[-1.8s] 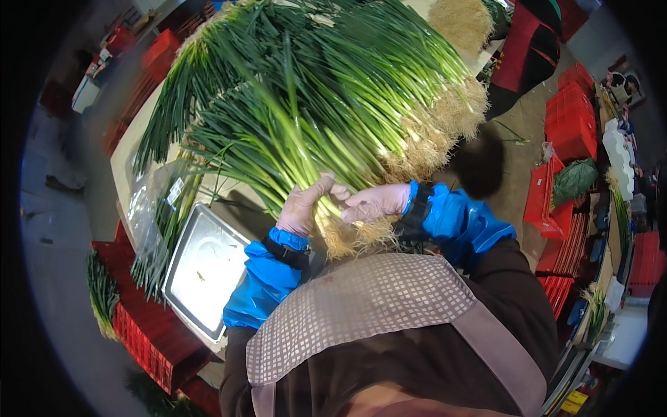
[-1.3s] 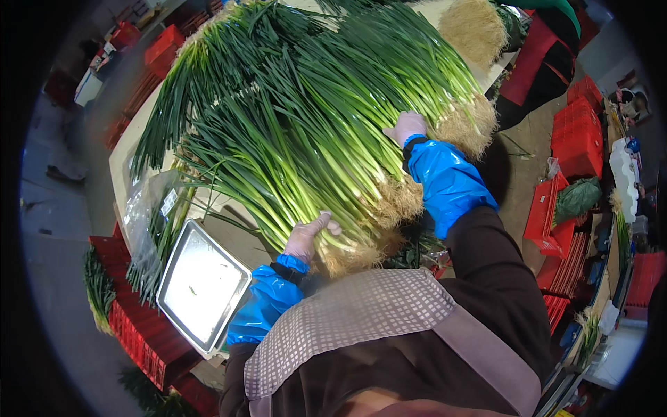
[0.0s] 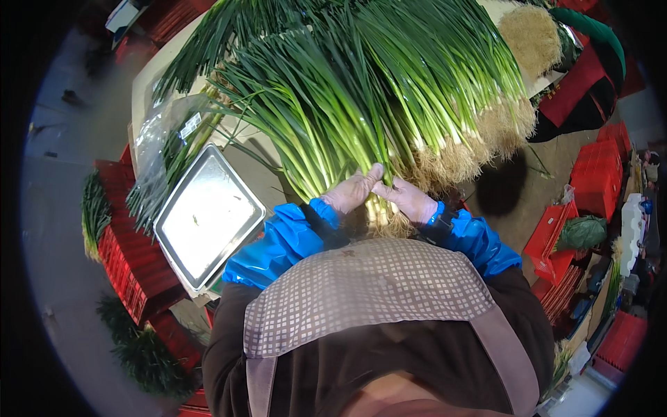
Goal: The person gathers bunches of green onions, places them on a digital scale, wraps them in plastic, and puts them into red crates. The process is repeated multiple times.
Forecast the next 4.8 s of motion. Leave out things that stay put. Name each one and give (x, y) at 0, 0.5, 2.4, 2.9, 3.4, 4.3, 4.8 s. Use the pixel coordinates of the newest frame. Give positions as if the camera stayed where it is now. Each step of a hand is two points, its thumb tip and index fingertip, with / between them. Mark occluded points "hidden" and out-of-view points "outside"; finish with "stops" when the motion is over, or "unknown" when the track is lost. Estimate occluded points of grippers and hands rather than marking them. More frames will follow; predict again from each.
bunch of green onions: (356, 130) (338, 111) (207, 216) (209, 223) stops
single green onion: hidden hidden hidden hidden hidden (436, 61) (427, 39)
left hand: (377, 174)/(379, 177) (348, 126)/(365, 133) (236, 228)/(210, 186) (306, 269)/(307, 253) (305, 267)/(311, 263) (245, 311)/(254, 296) outside/(296, 404)
right hand: (374, 188)/(368, 185) (383, 224)/(372, 190) (442, 113)/(450, 105) (444, 107)/(449, 102) (457, 108)/(464, 101) (449, 104)/(451, 102) (436, 82)/(432, 80)

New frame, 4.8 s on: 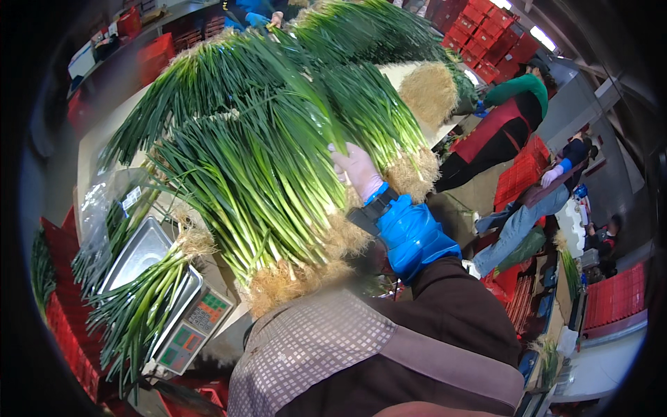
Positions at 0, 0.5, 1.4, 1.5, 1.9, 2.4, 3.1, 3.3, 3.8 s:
single green onion: (323, 117) (182, 164) (106, 270) (110, 272) hidden hidden hidden hidden hidden
left hand: outside/(237, 394) outside/(183, 415) (220, 369)/(227, 378) (222, 368)/(228, 377) (224, 370)/(228, 375) (212, 372)/(212, 370) (175, 298)/(153, 257) stops
right hand: (332, 153)/(329, 151) (216, 204)/(211, 191) (138, 259)/(128, 250) (142, 262)/(132, 251) (169, 286)/(137, 254) (176, 256)/(162, 215) (202, 251)/(202, 213) (283, 196)/(290, 183) (315, 194)/(323, 192)

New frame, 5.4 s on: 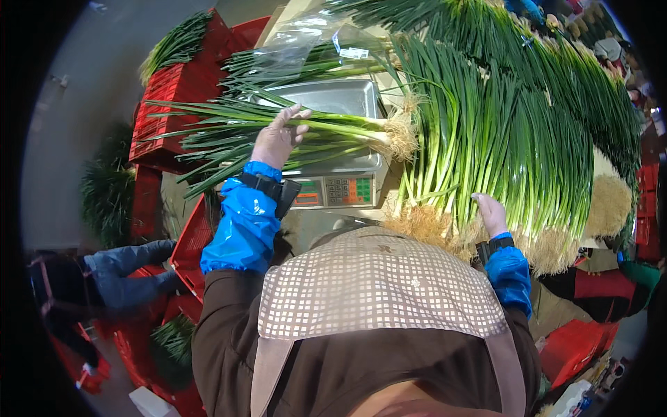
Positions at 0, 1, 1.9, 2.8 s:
bunch of green onions: (292, 132) (279, 139) (294, 124) (304, 117)
left hand: (288, 109)/(300, 107) (240, 141)/(247, 126) (319, 153)/(342, 104) (324, 140)/(341, 109)
right hand: (482, 198)/(476, 196) (431, 174)/(434, 151) (386, 115)/(394, 101) (407, 138)/(412, 132)

